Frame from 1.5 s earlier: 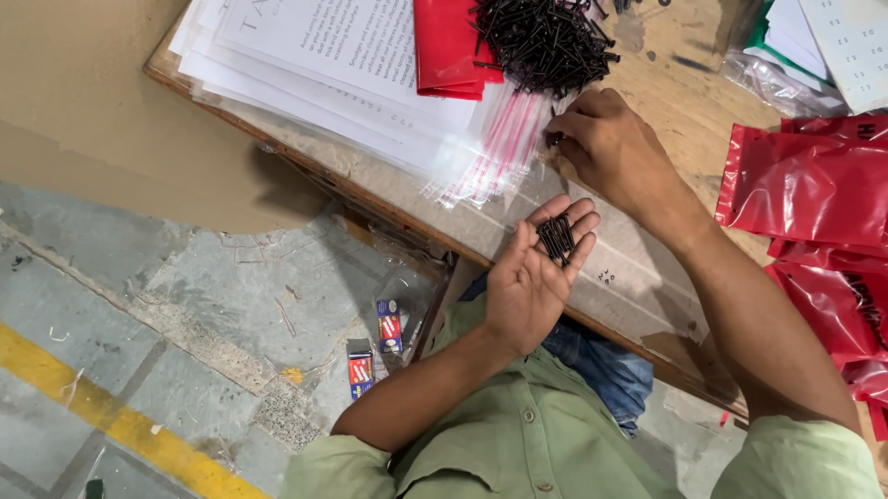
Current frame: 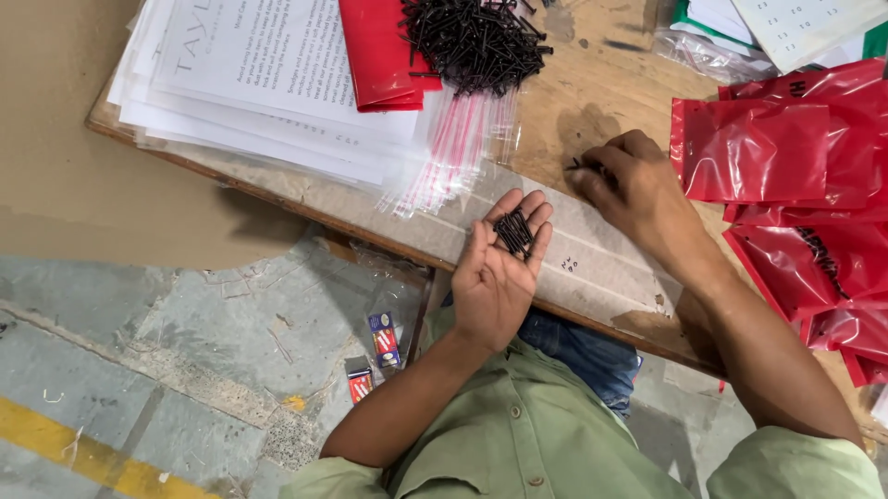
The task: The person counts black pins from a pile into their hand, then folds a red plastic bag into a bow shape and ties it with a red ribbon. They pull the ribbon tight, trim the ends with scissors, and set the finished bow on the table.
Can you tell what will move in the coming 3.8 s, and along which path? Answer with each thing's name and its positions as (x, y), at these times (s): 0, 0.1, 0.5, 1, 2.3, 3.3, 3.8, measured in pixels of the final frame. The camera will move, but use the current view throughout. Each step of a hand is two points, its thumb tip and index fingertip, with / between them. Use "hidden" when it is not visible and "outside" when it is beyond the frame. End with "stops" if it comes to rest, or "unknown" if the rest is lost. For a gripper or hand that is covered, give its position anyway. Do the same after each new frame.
handful of black pins: (513, 231) (513, 233) (513, 232) (516, 234) (560, 220) (578, 208) hidden
few loose black pins: (576, 166) (577, 166) hidden hidden (609, 189) hidden hidden
left hand: (474, 222)/(516, 194) (473, 222)/(516, 194) (473, 222)/(516, 195) (474, 227)/(519, 198) (522, 203)/(566, 176) (547, 187)/(585, 167) (792, 180)/(788, 122)
right hand: (583, 178)/(586, 159) (575, 185)/(584, 163) (588, 109)/(605, 120) unknown

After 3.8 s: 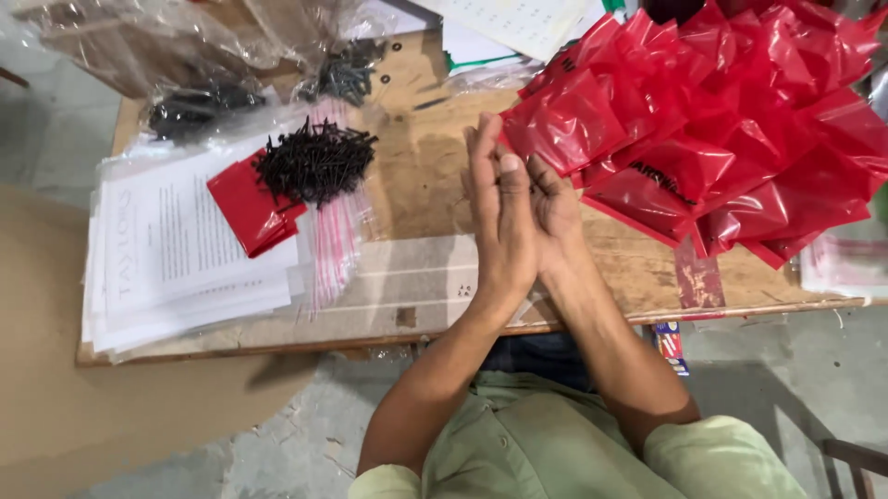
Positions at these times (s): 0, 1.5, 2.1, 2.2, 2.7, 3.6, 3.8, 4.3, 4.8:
handful of black pins: hidden (567, 93) (531, 113) hidden hidden hidden hidden hidden (450, 193)
red plastic bag: (562, 125) (529, 174) (511, 183) (510, 179) (500, 169) (477, 174) (471, 185) (471, 191) (446, 187)
left hand: (511, 161)/(497, 119) (511, 143)/(534, 135) (500, 144)/(516, 136) (496, 142)/(512, 135) (478, 141)/(496, 124) (437, 188)/(422, 167) (427, 179)/(429, 172) (481, 233)/(421, 135) (463, 217)/(453, 190)
right hand: (536, 156)/(501, 145) (576, 31)/(560, 55) (543, 58)/(520, 89) (543, 55)/(515, 88) (516, 177)/(519, 145) (519, 175)/(518, 151) (518, 189)/(511, 160) (494, 192)/(499, 169) (484, 213)/(473, 198)

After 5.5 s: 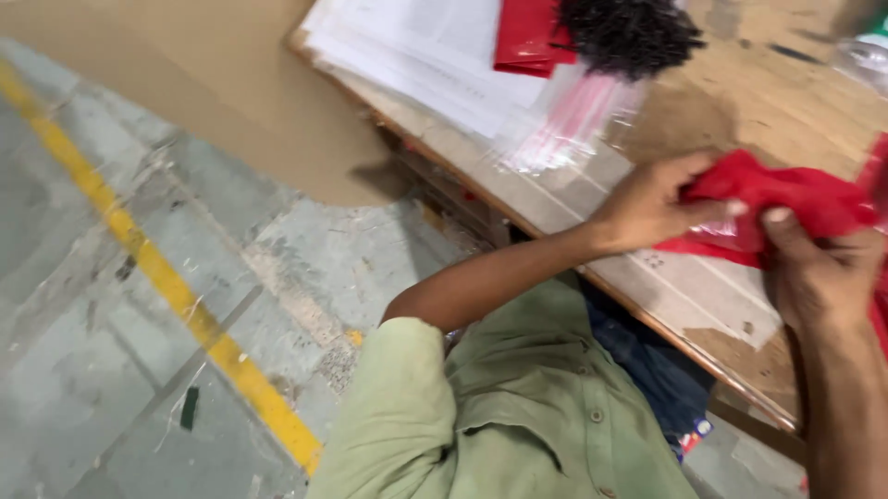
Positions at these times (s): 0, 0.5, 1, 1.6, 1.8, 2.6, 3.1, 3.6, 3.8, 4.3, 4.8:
red plastic bag: (770, 205) (754, 198) (728, 218) (736, 192) (733, 199) (730, 175) (751, 157) (765, 166) (762, 163) (737, 160) (745, 163)
left hand: (739, 210)/(745, 164) (730, 186)/(735, 142) (722, 202)/(732, 128) (722, 190)/(731, 161) (723, 196)/(731, 154) (719, 168)/(719, 164) (740, 189)/(741, 159) (724, 179)/(730, 168) (728, 178)/(736, 165) (733, 177)/(733, 164) (725, 177)/(731, 162)
right hand: (767, 217)/(779, 190) (819, 204)/(825, 210) (737, 187)/(755, 163) (753, 180)/(777, 144) (735, 175)/(754, 152) (752, 191)/(763, 153) (746, 204)/(751, 167) (787, 181)/(777, 160) (776, 184)/(773, 159) (773, 186)/(761, 163) (761, 196)/(765, 161)

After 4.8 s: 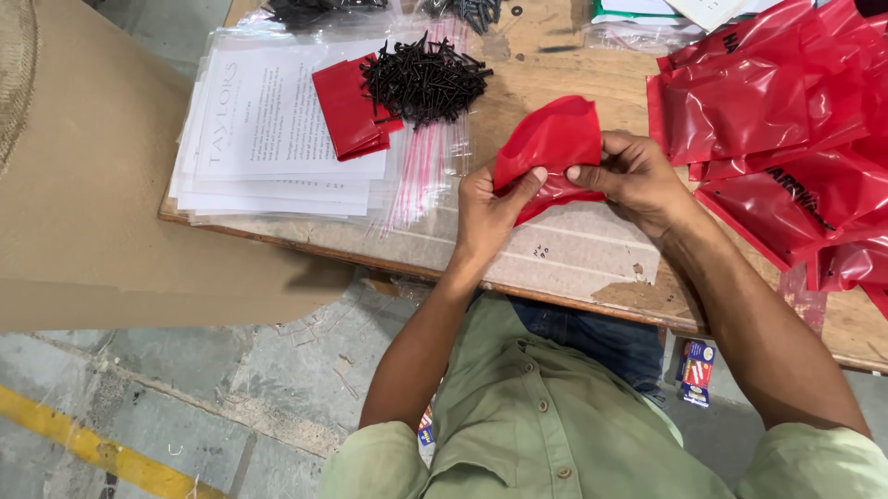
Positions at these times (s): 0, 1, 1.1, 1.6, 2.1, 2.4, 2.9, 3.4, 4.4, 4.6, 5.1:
red plastic bag: (551, 155) (551, 167) (547, 166) (558, 162) (547, 164) (549, 165) (545, 170) (550, 173) (550, 160) (557, 162) (564, 168)
left hand: (541, 173)/(541, 158) (543, 183)/(534, 155) (542, 183)/(532, 156) (547, 193)/(535, 148) (516, 155)/(498, 121) (544, 185)/(526, 139) (529, 176)/(529, 151) (528, 176)/(523, 144) (519, 134)/(523, 135) (535, 147)/(533, 132) (513, 163)/(524, 144)
right hand: (576, 174)/(565, 147) (572, 214)/(554, 160) (574, 210)/(561, 167) (571, 195)/(566, 169) (562, 195)/(553, 158) (561, 193)/(551, 162) (562, 190)/(564, 176) (572, 172)/(581, 163) (583, 159)/(585, 161) (593, 145)/(583, 147) (616, 130)/(606, 137)

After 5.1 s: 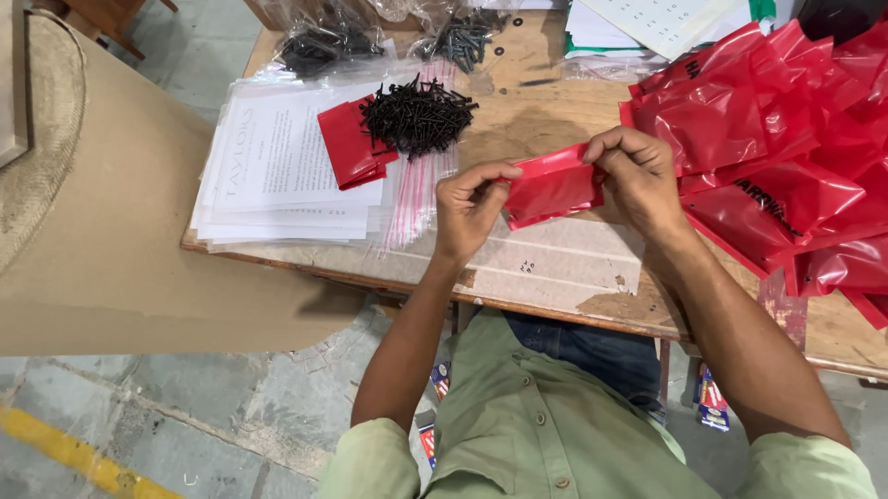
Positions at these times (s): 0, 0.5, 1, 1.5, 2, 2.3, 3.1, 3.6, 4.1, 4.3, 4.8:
red plastic bag: (552, 186) (548, 188) (548, 186) (538, 187) (542, 194) (540, 189) (564, 176) (551, 191) (546, 194) (544, 190) (536, 195)
left hand: (504, 183)/(513, 165) (502, 186)/(513, 171) (512, 177)/(507, 158) (491, 187)/(504, 171) (526, 185)/(522, 159) (528, 176)/(534, 159) (541, 204)/(548, 189) (525, 197)/(531, 183) (527, 197)/(535, 184) (532, 203)/(534, 184) (525, 202)/(526, 187)
right hand: (599, 149)/(590, 155) (601, 155)/(592, 157) (581, 161)/(587, 148) (587, 167)/(572, 168) (565, 177)/(560, 166) (559, 177)/(565, 146) (569, 182)/(557, 175) (572, 188)/(572, 171) (551, 203)/(546, 186) stops

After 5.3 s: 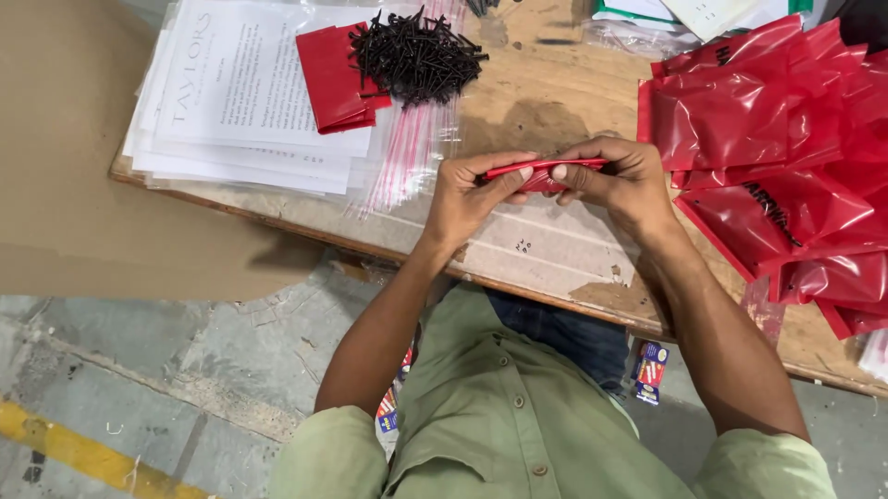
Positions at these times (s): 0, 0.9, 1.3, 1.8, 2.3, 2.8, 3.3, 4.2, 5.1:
red plastic bag: (542, 173) (540, 180) (544, 184) (540, 176) (533, 171) (533, 181) (463, 281) (426, 315) (444, 297)
thin red ribbon: hidden hidden hidden hidden hidden hidden hidden (397, 273) (495, 300)
left hand: (524, 174)/(531, 153) (527, 175)/(526, 166) (543, 206)/(547, 166) (530, 187)/(533, 167) (499, 156)/(512, 154) (520, 182)/(524, 165) (453, 286)/(455, 267) (397, 312)/(412, 294) (416, 291)/(426, 281)
right hand: (562, 174)/(559, 162) (564, 180)/(556, 165) (572, 168)/(568, 161) (558, 181)/(550, 162) (570, 162)/(564, 157) (564, 169)/(559, 167) (500, 273)/(493, 253) (434, 342)/(425, 328) (535, 317)/(523, 306)

